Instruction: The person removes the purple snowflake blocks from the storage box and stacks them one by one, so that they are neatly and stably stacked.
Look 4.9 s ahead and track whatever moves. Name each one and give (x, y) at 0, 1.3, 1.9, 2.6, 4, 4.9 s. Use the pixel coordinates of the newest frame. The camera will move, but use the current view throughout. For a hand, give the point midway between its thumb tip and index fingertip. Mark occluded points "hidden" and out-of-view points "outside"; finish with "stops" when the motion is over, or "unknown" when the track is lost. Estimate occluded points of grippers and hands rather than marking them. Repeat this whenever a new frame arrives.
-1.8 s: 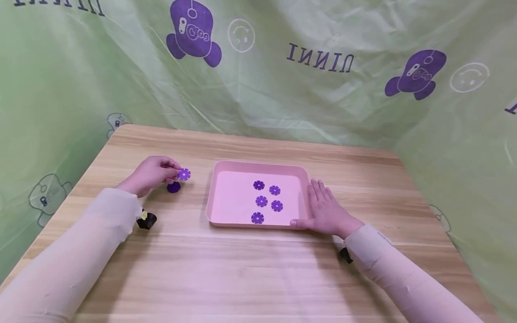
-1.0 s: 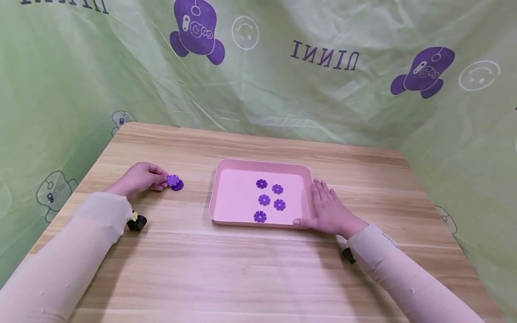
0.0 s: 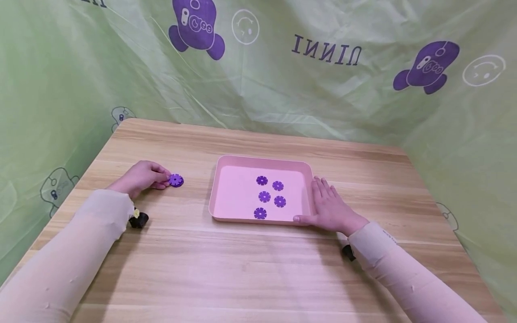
left hand: (167, 177) (167, 177) (173, 165) (221, 170) (260, 215) (256, 205)

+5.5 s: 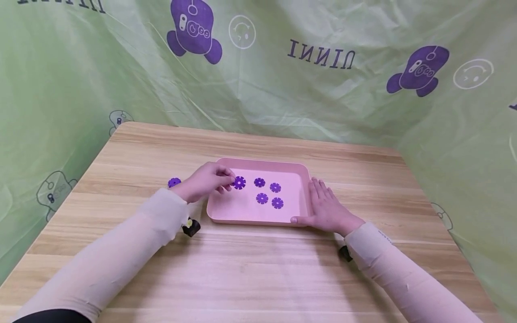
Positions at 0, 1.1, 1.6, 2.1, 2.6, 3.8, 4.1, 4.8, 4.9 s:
purple snowflake block: (239, 182) (176, 170) (164, 173) (167, 180) (169, 182) stops
left hand: (234, 181) (169, 171) (157, 174) (159, 181) (162, 182) stops

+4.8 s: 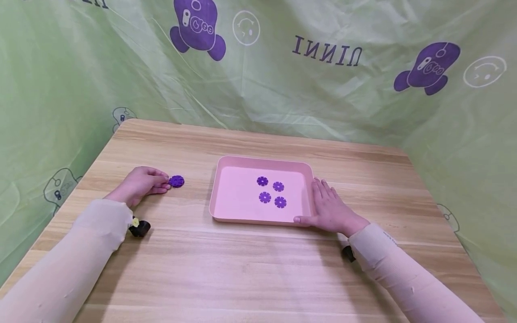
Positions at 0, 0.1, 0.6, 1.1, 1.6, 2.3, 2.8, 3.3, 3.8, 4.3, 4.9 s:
left hand: (167, 179) (167, 180) (167, 179) (167, 178) (172, 166) (205, 152) (237, 153) (253, 163) (263, 175) (262, 178) (259, 181)

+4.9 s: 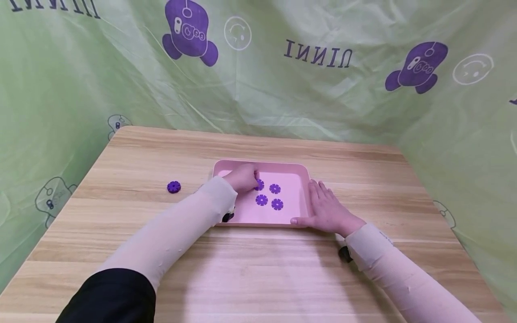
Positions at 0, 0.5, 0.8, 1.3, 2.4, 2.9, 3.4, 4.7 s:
purple snowflake block: (258, 185) (247, 171) (234, 166) (216, 163) (171, 170) (167, 179) (169, 183) (173, 184)
left hand: (255, 184) (243, 171) (230, 165) (210, 161) (163, 169) (160, 181) (162, 183) (164, 184)

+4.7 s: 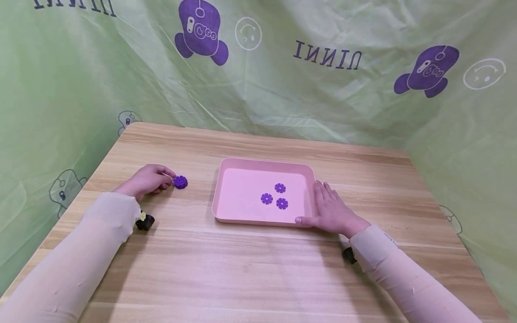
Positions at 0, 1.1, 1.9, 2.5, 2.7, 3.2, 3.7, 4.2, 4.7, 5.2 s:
left hand: (172, 180) (176, 178) (187, 183) (185, 184) (186, 183) (185, 182) (185, 181) (182, 164) (205, 160) (242, 169)

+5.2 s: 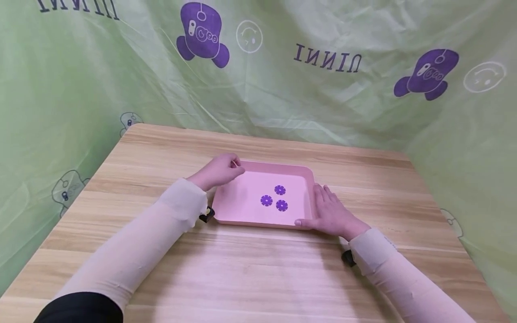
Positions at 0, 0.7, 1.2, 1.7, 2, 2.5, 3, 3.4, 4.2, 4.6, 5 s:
purple snowflake block: (267, 200) (267, 200) (268, 201) (265, 203) (258, 189) (229, 172) (208, 167) (192, 165) (181, 174) (181, 178) (180, 179)
left hand: (242, 170) (267, 194) (266, 201) (261, 198) (254, 188) (225, 171) (202, 165) (186, 165) (174, 173) (174, 177) (173, 178)

